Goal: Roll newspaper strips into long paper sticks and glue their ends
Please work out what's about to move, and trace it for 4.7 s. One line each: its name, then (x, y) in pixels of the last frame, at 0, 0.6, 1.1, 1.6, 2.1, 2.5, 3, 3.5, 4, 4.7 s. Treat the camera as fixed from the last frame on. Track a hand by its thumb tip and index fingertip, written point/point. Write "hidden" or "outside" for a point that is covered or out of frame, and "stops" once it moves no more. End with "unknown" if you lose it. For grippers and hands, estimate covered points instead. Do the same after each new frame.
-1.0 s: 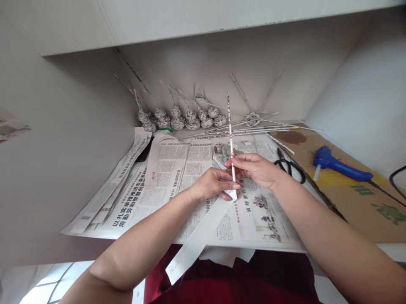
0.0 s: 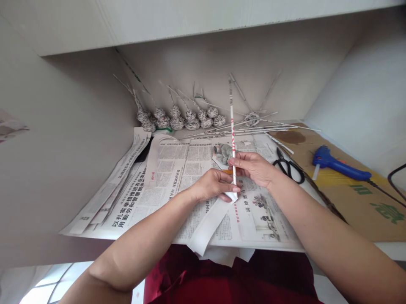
right hand: (232, 160)/(231, 163) (232, 160)/(230, 164) (230, 163)/(228, 165) (230, 163)/(227, 166) (230, 162)/(226, 161) (235, 159)/(230, 154) (232, 163)/(231, 164) (230, 162)/(222, 166) (226, 166)/(230, 171) (229, 163)/(230, 167)

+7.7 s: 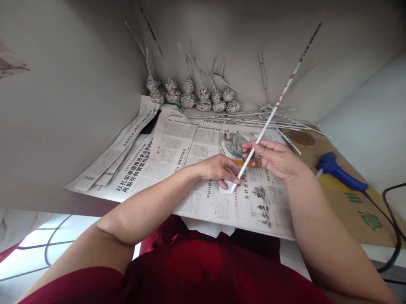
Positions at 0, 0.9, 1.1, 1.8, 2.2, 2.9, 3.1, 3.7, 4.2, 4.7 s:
rolled newspaper stick with red print: (265, 127) (292, 125) (294, 124) (313, 138) (308, 151) (253, 142) (246, 161) (239, 180) (235, 183) (230, 182)
left hand: (241, 185)/(246, 178) (228, 161)/(234, 150) (230, 161)/(235, 144) (229, 140)/(229, 147) (227, 141)/(227, 141) (192, 121)/(191, 121) (194, 119)/(195, 120) (197, 117)/(199, 119) (198, 118)/(200, 120) (201, 120)/(204, 122)
right hand: (252, 144)/(247, 147) (257, 135)/(258, 141) (245, 145)/(245, 146) (237, 145)/(239, 144) (232, 146)/(232, 142) (251, 153)/(252, 139) (256, 170)/(255, 167) (242, 186)/(236, 194) (237, 185)/(230, 194) (230, 181)/(229, 191)

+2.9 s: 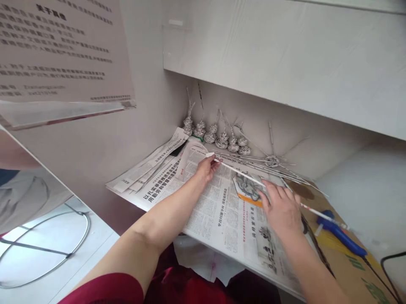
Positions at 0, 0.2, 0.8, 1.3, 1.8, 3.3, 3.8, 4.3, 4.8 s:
rolled newspaper stick with red print: (263, 185) (256, 199) (250, 214) (247, 216) (243, 214) (244, 208) (244, 216) (240, 213) (242, 209)
left hand: (215, 156)/(215, 156) (218, 155)/(219, 156) (221, 155)/(222, 156) (222, 156)/(224, 157) (224, 158)/(226, 159) (218, 153)/(219, 155) (221, 156)/(222, 159) (218, 153)/(220, 156) (215, 152)/(217, 155)
right hand: (262, 193)/(263, 182) (265, 209)/(264, 207) (254, 220)/(246, 228) (249, 218)/(241, 226) (244, 213)/(241, 223) (265, 255)/(263, 261) (256, 230)/(246, 233) (245, 220)/(236, 229) (264, 248)/(250, 257)

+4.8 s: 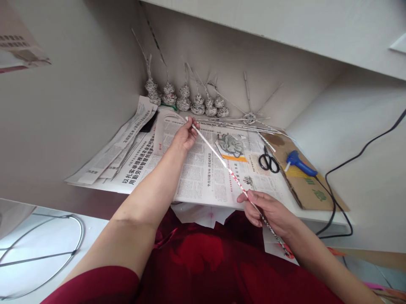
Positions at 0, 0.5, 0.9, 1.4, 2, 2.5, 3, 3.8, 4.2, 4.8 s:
right hand: (248, 191)/(238, 201) (234, 180)/(234, 179) (227, 170)/(231, 178) (244, 189)/(245, 189) (255, 203)/(252, 213) (256, 208)/(257, 223) (257, 211)/(259, 227) (252, 211)/(253, 226) (256, 209)/(263, 230) (254, 209)/(259, 226)

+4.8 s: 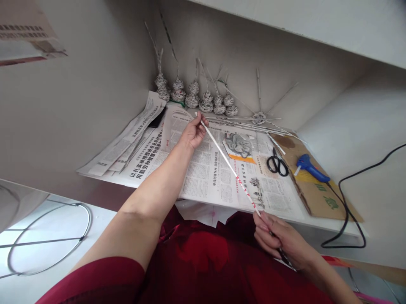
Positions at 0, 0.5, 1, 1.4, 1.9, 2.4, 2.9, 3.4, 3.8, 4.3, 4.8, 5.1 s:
left hand: (200, 113)/(203, 113) (199, 113)/(203, 113) (199, 112)/(202, 112) (199, 113)/(203, 114) (203, 116)/(206, 116) (205, 116)/(207, 119) (206, 115)/(209, 119) (203, 115)/(204, 119) (200, 114)/(202, 118) (203, 115)/(206, 117) (206, 117)/(208, 121) (206, 117)/(209, 120)
right hand: (262, 212)/(265, 231) (256, 208)/(258, 218) (255, 208)/(254, 218) (258, 201)/(259, 215) (240, 170)/(231, 180) (233, 165)/(231, 174) (235, 167)/(234, 178) (253, 201)/(255, 208) (255, 205)/(254, 213) (258, 204)/(247, 213) (236, 175)/(233, 182) (236, 173)/(233, 180)

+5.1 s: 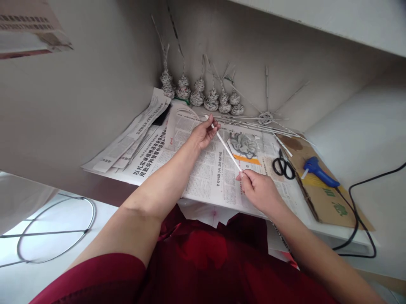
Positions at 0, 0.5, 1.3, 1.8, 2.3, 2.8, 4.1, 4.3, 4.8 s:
rolled newspaper stick with red print: (242, 172) (242, 176) (239, 171) (241, 170) (241, 171) (244, 172) (251, 185) (248, 179) (252, 183)
left hand: (212, 115)/(215, 118) (211, 114)/(217, 115) (206, 112)/(210, 116) (208, 114)/(212, 117) (210, 115)/(213, 119) (211, 116)/(215, 121) (229, 127)/(230, 131) (223, 124)/(225, 128) (226, 128)/(228, 130)
right hand: (241, 174)/(238, 181) (241, 169)/(243, 183) (257, 200)/(248, 214) (263, 202)/(257, 205) (240, 174)/(244, 183) (237, 165)/(236, 172) (239, 152)/(238, 164) (243, 158)/(235, 166) (238, 159)/(235, 166)

